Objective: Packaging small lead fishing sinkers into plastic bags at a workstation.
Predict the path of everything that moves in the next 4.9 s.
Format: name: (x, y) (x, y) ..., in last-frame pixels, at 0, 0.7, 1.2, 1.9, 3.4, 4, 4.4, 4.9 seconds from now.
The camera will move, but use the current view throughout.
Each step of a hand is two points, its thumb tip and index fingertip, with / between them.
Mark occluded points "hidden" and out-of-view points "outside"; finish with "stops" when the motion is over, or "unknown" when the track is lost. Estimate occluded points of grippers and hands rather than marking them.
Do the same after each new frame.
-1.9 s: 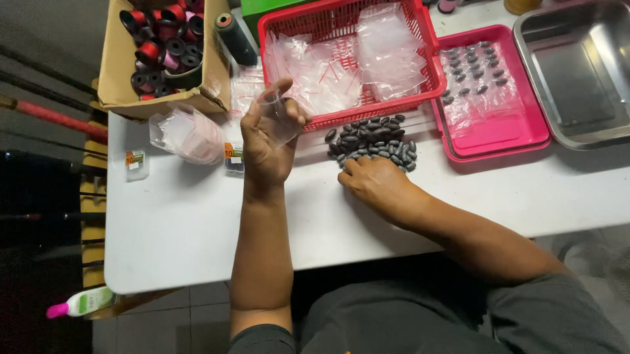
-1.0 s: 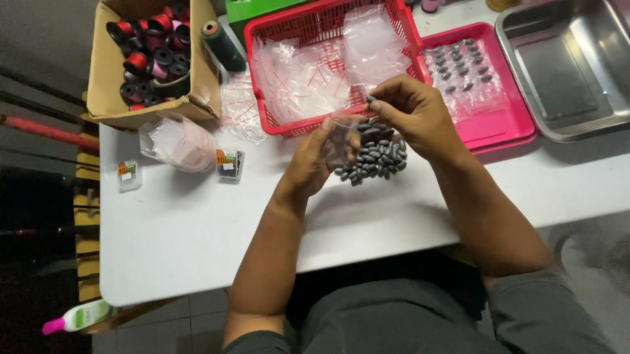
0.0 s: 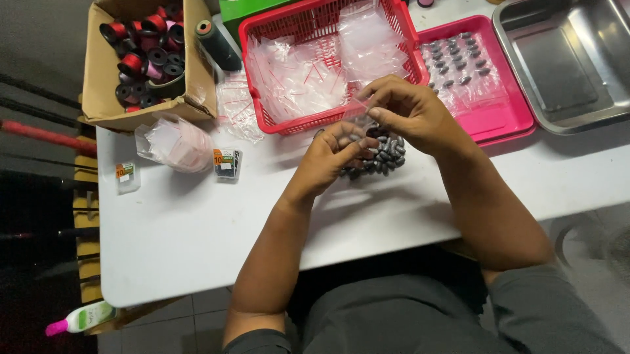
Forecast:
small clear zip bag: (353, 126) (357, 133) (348, 122) (340, 127) (338, 128) (340, 127) (345, 129) (348, 128)
left hand: (367, 142)/(366, 136) (365, 137)/(367, 136) (349, 125)/(350, 120) (332, 114)/(335, 114) (335, 118)/(337, 117) (335, 116)/(340, 116) (343, 122)/(349, 121) (341, 122)/(347, 122)
right hand: (368, 114)/(367, 113) (366, 130)/(366, 129) (350, 129)/(348, 108) (350, 120)/(348, 113) (347, 126)/(345, 114) (350, 119)/(346, 112) (348, 120)/(347, 113) (354, 117)/(357, 111)

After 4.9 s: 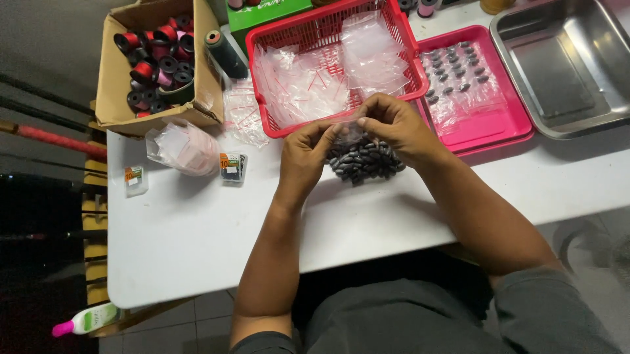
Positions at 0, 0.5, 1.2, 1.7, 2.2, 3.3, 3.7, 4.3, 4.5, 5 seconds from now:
left hand: (341, 127)/(347, 126) (340, 126)/(346, 125) (349, 131)/(352, 124) (352, 132)/(354, 126) (344, 131)/(346, 125) (342, 125)/(327, 106) (349, 129)/(349, 127) (349, 130)/(346, 127) (339, 125)/(337, 124) (345, 130)/(339, 122)
right hand: (355, 122)/(358, 116) (358, 121)/(360, 117) (351, 129)/(351, 124) (351, 131)/(353, 129) (353, 129)/(355, 129) (360, 116)/(356, 112) (350, 132)/(353, 126) (357, 127)/(360, 124) (366, 118)/(366, 115) (353, 128)/(352, 125)

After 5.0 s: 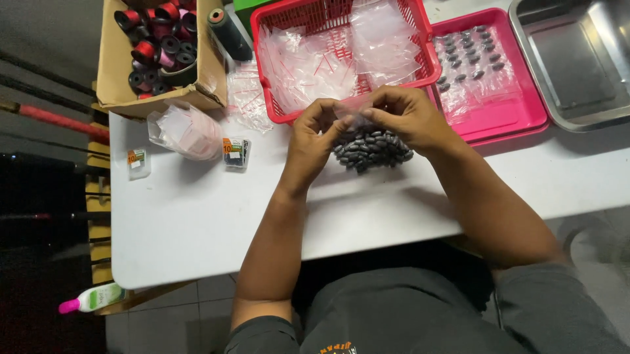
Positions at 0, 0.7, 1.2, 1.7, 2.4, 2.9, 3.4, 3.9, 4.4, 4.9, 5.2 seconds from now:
small clear zip bag: (352, 114) (358, 111) (358, 112) (358, 118) (368, 129) (369, 126) (470, 104) (479, 78) (466, 98) (461, 93) (464, 93)
left hand: (352, 117)/(346, 108) (353, 123)/(355, 113) (350, 118)/(351, 114) (353, 120)/(354, 114) (365, 139)/(369, 129) (366, 140)/(366, 130) (369, 134)/(367, 120) (370, 134)/(369, 123) stops
right hand: (360, 115)/(359, 111) (369, 104)/(365, 100) (370, 100)/(366, 98) (366, 108)/(364, 101) (370, 127)/(363, 123) (368, 123)/(362, 121) (462, 107)/(454, 105) (479, 68)/(479, 66) (467, 111)/(467, 106) (459, 98)/(457, 84) (443, 94)/(446, 82)

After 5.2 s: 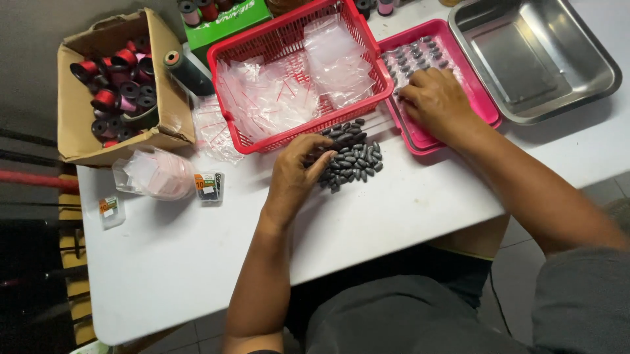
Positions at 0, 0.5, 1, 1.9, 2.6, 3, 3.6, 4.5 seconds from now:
small clear zip bag: (419, 100) (424, 99) (418, 101) hidden (418, 100) (418, 102) (404, 108) (404, 108)
left hand: (333, 154)/(332, 144) (333, 151)/(331, 144) (333, 152)/(331, 144) (332, 151)/(330, 144) (333, 152)/(331, 145) (334, 152)/(331, 144) (334, 153)/(332, 146) (409, 219)/(416, 205)
right hand: (401, 103)/(402, 91) (415, 97)/(421, 90) (420, 107)/(424, 99) (401, 107)/(402, 94) (422, 104)/(418, 97) (425, 107)/(421, 103) (420, 88)/(416, 86) (356, 102)/(346, 99)

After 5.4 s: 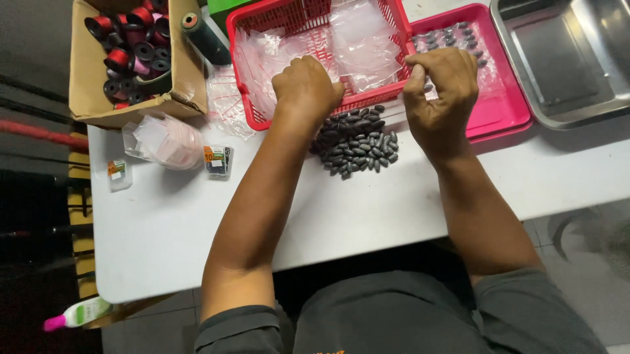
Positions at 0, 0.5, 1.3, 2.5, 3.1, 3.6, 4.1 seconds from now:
small clear zip bag: hidden (332, 116) (338, 115) (334, 117) (335, 115) (343, 121) (333, 113)
left hand: (346, 81)/(309, 66) (318, 114)/(327, 110) (327, 126)/(324, 123) (322, 121)/(323, 117) (320, 121)/(320, 120) (331, 122)/(338, 134) (310, 118)/(322, 126)
right hand: (418, 72)/(407, 67) (376, 90)/(366, 71) (353, 112)/(354, 105) (348, 106)/(350, 103) (353, 103)/(351, 103) (360, 98)/(367, 128) (353, 111)/(360, 97)

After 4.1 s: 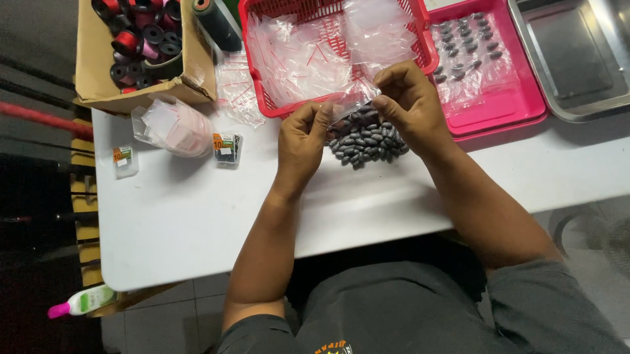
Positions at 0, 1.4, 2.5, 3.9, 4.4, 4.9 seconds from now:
small clear zip bag: (352, 101) (354, 108) (349, 111) (349, 116) (345, 107) (348, 101)
left hand: (329, 105)/(340, 115) (343, 109)/(341, 107) (346, 112)/(343, 106) (322, 100)/(330, 99) (319, 97)/(331, 95) (327, 102)/(331, 116)
right hand: (374, 99)/(380, 85) (369, 100)/(376, 97) (364, 110)/(360, 110) (354, 134)/(332, 126) (359, 125)/(345, 118) (362, 118)/(355, 113)

